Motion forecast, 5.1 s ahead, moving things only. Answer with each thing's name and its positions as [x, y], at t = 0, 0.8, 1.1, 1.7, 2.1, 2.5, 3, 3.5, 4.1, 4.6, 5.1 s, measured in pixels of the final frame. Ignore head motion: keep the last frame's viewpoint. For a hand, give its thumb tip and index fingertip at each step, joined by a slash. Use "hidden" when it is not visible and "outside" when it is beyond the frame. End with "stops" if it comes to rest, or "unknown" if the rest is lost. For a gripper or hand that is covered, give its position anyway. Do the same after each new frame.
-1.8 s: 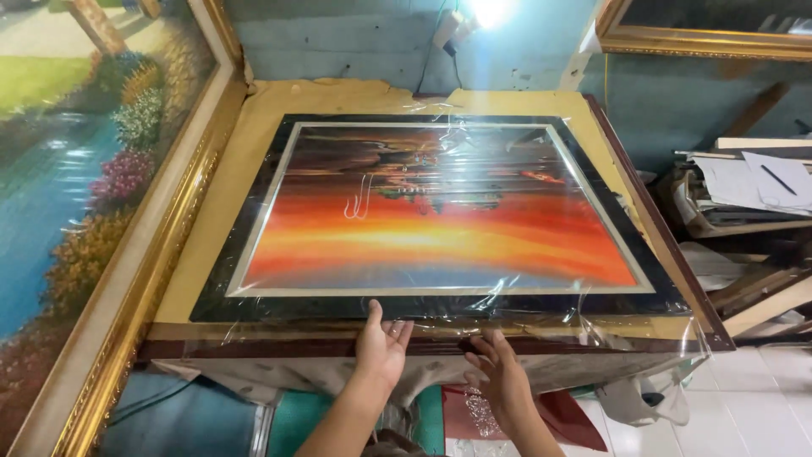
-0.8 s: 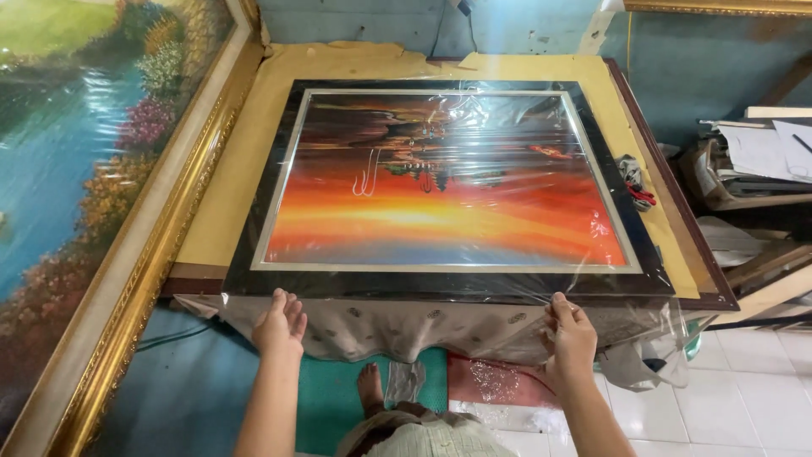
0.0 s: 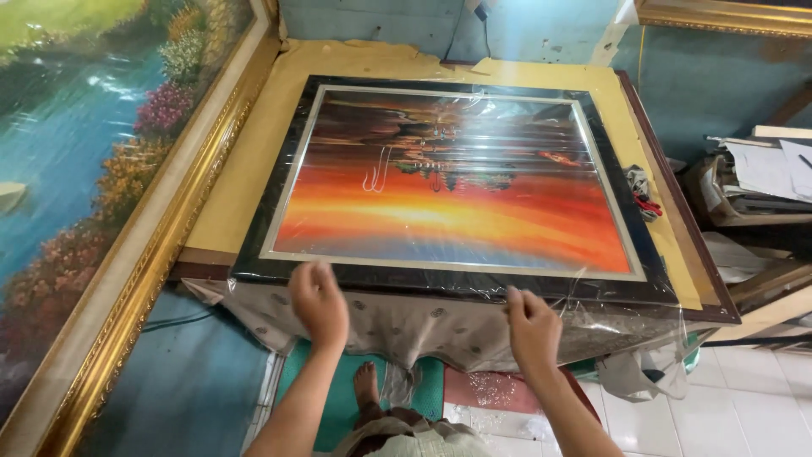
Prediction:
black-framed sunset painting in clear plastic wrap: [449, 175] [452, 179] [451, 162] outside outside outside outside outside outside stops
left hand: [319, 266]/[328, 273] [416, 300]/[426, 265] [419, 275]/[427, 243] outside outside outside outside outside outside outside outside
right hand: [512, 290]/[504, 316] [457, 298]/[445, 267] [465, 274]/[454, 246] outside outside outside outside outside outside outside outside

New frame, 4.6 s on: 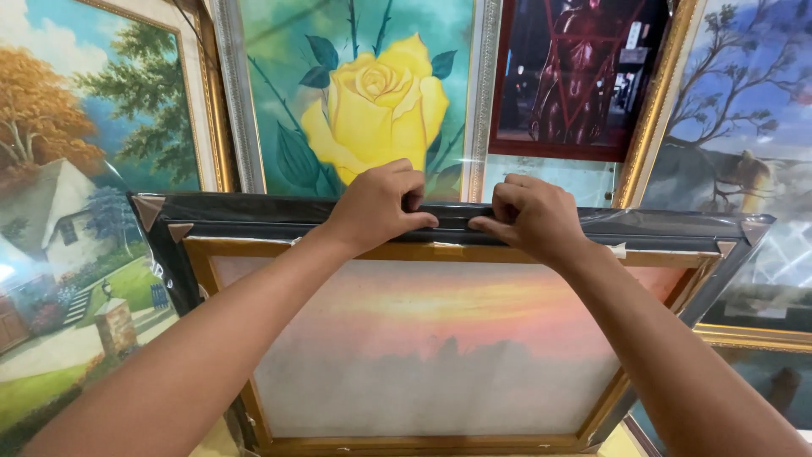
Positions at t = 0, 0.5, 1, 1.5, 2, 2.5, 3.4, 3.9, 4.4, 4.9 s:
left hand: [437, 220]/[415, 210] [434, 217]/[434, 206] [434, 216]/[433, 204] [428, 215]/[431, 203] [427, 212]/[429, 204] [425, 196]/[431, 194] [453, 192]/[423, 204] [452, 200]/[424, 190] [449, 193]/[421, 194] [446, 194]/[422, 194]
right hand: [477, 220]/[504, 220] [477, 211]/[465, 195] [476, 210]/[463, 198] [483, 208]/[472, 202] [480, 203]/[474, 199] [481, 194]/[476, 193] [481, 203]/[473, 205] [470, 209]/[471, 210] [465, 218]/[461, 202] [465, 219]/[460, 202]

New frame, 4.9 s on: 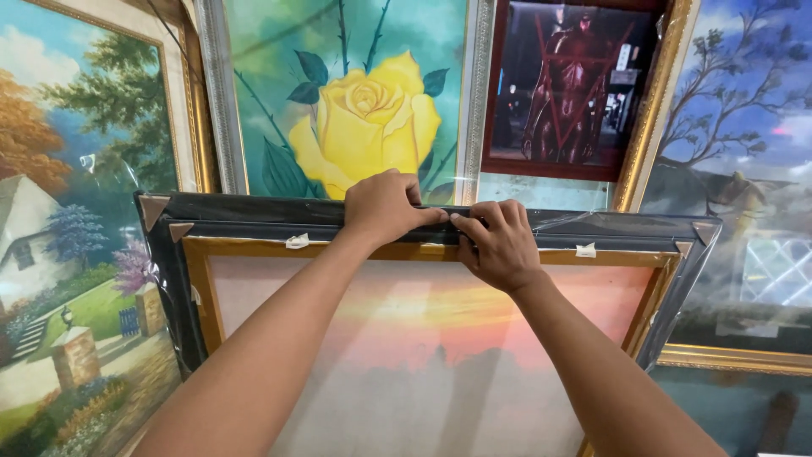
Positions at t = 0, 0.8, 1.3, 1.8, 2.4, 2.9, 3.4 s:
black-framed sunset painting in clear plastic wrap: [426, 362] [423, 346] [434, 346] [444, 346] [421, 380] [421, 381] [422, 388]
silver staple gun: hidden hidden outside outside [498, 254] [483, 246] [495, 292]
right hand: [462, 238]/[457, 220] [510, 344]/[508, 336] outside outside [483, 275]/[506, 274] [471, 263]/[501, 257] [468, 297]/[486, 306]

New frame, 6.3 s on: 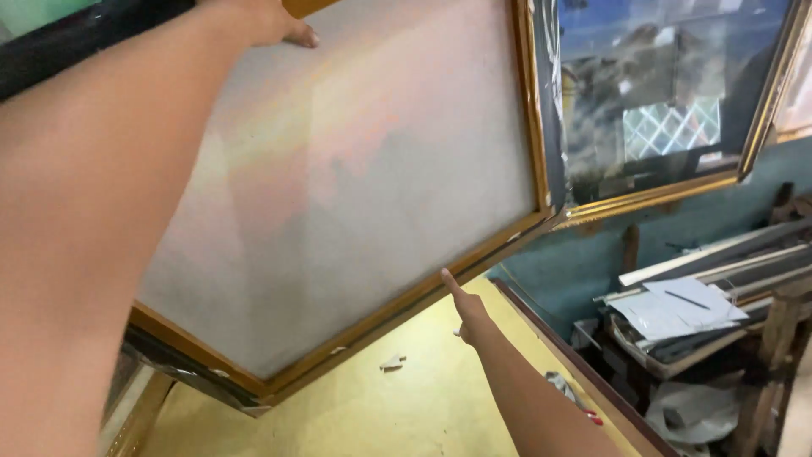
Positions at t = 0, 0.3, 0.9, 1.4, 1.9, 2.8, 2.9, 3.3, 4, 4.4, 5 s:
black-framed sunset painting in clear plastic wrap: [349, 184] [308, 136] [272, 186] [286, 312] outside outside outside outside stops
left hand: [307, 22]/outside outside [206, 297]/[186, 316] [177, 299]/[229, 285] outside outside outside outside outside outside outside
right hand: [443, 269]/[472, 298] [472, 184]/[500, 194] [322, 79]/outside [244, 275]/[217, 231] outside outside outside outside outside outside outside

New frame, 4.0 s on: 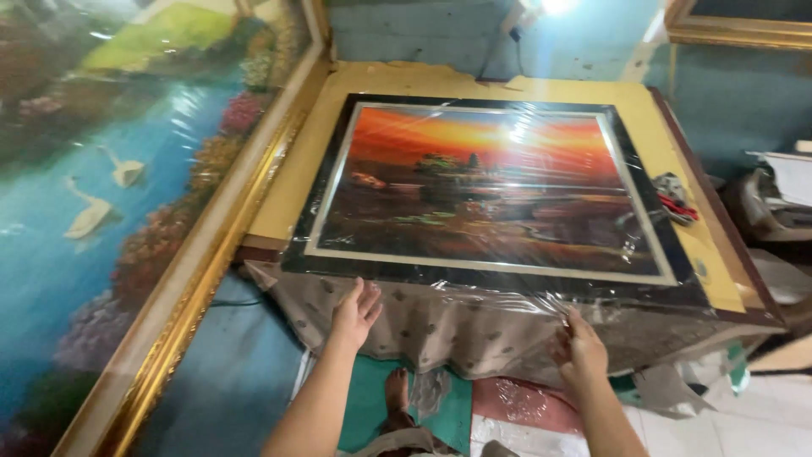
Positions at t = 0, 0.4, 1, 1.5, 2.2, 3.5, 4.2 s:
black-framed sunset painting in clear plastic wrap: [482, 188] [482, 188] [482, 188] [482, 188] [482, 188] [486, 4] outside
left hand: [358, 281]/[361, 282] [292, 277]/[291, 276] [246, 298]/[265, 286] [362, 285]/[355, 290] [419, 304]/[411, 293] outside outside
right hand: [569, 309]/[567, 315] [599, 310]/[605, 318] [682, 321]/[674, 324] [653, 317]/[648, 320] [516, 312]/[522, 300] outside outside

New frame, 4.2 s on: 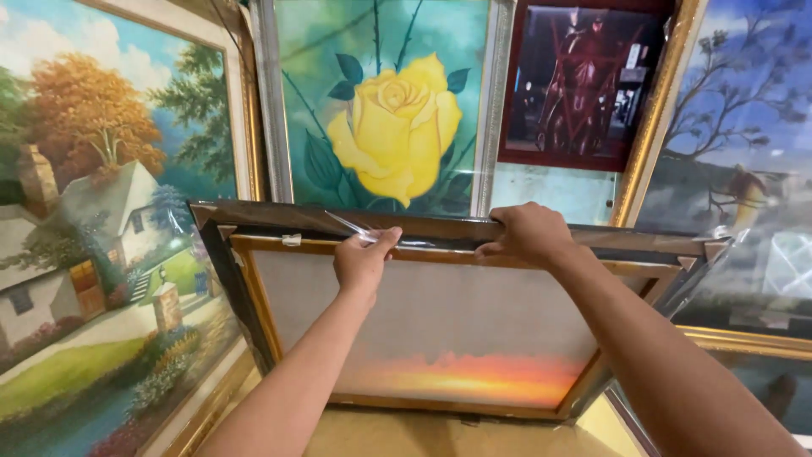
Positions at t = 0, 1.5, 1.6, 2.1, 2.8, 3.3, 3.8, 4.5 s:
black-framed sunset painting in clear plastic wrap: [438, 333] [455, 328] [454, 331] [443, 322] [445, 320] [441, 316] [439, 315] [446, 306]
left hand: [399, 232]/[389, 237] [447, 212]/[447, 188] [448, 206]/[449, 188] [448, 197]/[445, 192] [452, 183]/[434, 191] [451, 200]/[453, 186] [451, 196]/[450, 194] [441, 182]/[445, 178]
right hand: [481, 253]/[496, 234] [500, 199]/[489, 185] [497, 203]/[487, 186] [503, 201]/[486, 187] [486, 203]/[501, 205] [484, 203]/[479, 183] [492, 195]/[484, 191] [494, 187]/[490, 183]

